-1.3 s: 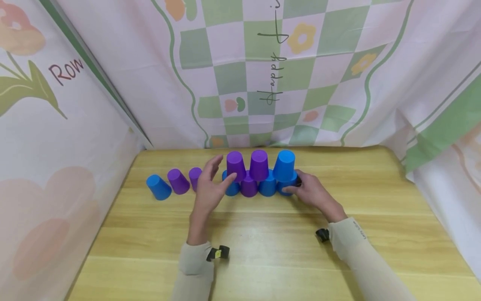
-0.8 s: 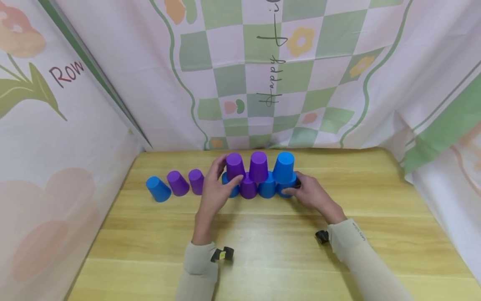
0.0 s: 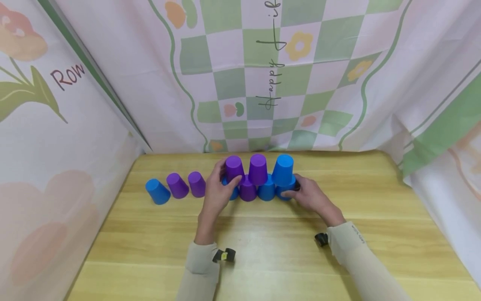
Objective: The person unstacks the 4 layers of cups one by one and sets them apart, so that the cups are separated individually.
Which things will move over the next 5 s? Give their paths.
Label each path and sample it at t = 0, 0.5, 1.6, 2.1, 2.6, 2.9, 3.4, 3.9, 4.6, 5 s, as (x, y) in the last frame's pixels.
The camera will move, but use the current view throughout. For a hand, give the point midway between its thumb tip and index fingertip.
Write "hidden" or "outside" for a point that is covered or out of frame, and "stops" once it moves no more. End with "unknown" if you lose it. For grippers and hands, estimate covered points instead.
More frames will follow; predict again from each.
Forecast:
purple plastic cup: (234, 169) (234, 169) (226, 170) (217, 172) (208, 179) (202, 187) (195, 192) (188, 198) (181, 208) (177, 211)
left hand: (246, 167) (245, 168) (237, 168) (228, 168) (220, 174) (214, 183) (206, 188) (199, 195) (192, 201) (189, 206)

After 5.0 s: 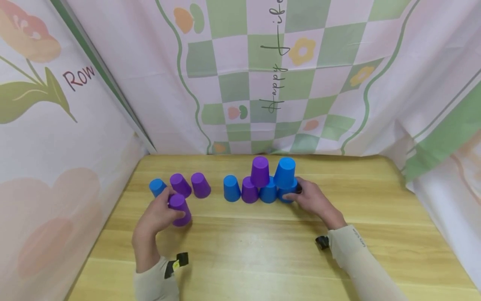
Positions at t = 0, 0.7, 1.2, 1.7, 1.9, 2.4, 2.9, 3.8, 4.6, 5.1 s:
left hand: (192, 205) (187, 209) (187, 210) (188, 211) (190, 210) (189, 207) (189, 192) (236, 170) (268, 167) (272, 166)

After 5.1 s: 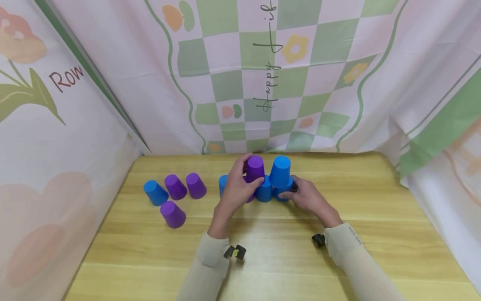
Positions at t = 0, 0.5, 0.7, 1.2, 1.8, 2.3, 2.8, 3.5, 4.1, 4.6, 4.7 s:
purple plastic cup: (255, 170) (256, 170) (256, 170) (253, 170) (251, 171) (245, 174) (238, 176) (216, 180) (203, 186) (201, 191) (201, 193)
left hand: (267, 166) (267, 165) (267, 165) (265, 165) (262, 166) (257, 169) (249, 172) (227, 175) (213, 179) (210, 185) (210, 186)

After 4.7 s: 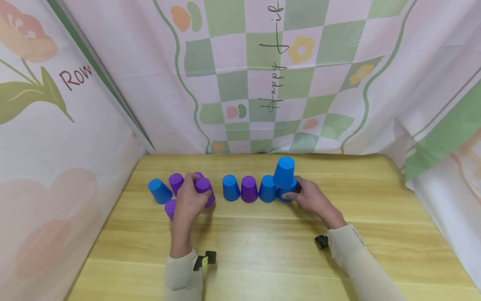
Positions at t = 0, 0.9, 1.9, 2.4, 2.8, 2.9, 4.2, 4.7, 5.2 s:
purple plastic cup: (205, 192) (205, 199) (205, 201) (206, 202) (201, 203) stops
left hand: (214, 185) (213, 194) (212, 194) (212, 188) (225, 171) (230, 169) (300, 165) (299, 166) (291, 167)

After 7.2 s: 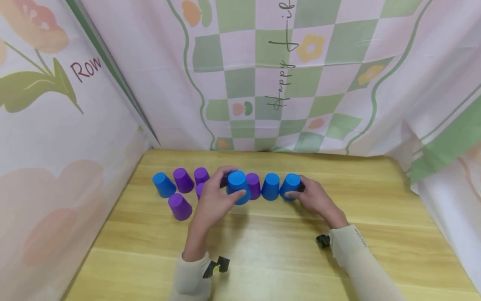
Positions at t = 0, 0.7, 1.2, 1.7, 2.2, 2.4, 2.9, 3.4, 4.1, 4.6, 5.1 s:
blue plastic cup: (238, 187) (207, 206) (197, 213) stops
left hand: (251, 180) (221, 200) (208, 208) (205, 210) (205, 211) (203, 210) (205, 211) (207, 200) (226, 170) (245, 165) (245, 171)

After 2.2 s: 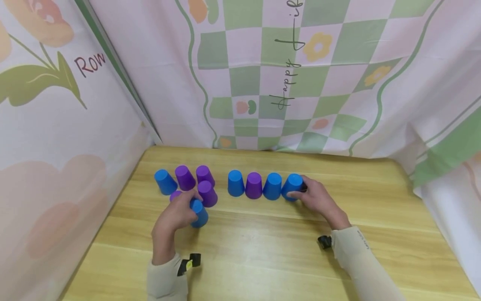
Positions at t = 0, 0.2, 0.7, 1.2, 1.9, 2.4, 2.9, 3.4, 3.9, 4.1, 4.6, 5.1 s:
left hand: (207, 209) (205, 209) (206, 210) (209, 199) (229, 169) (247, 164) (248, 170) (247, 179) (248, 178) (248, 178) (245, 176) (238, 178)

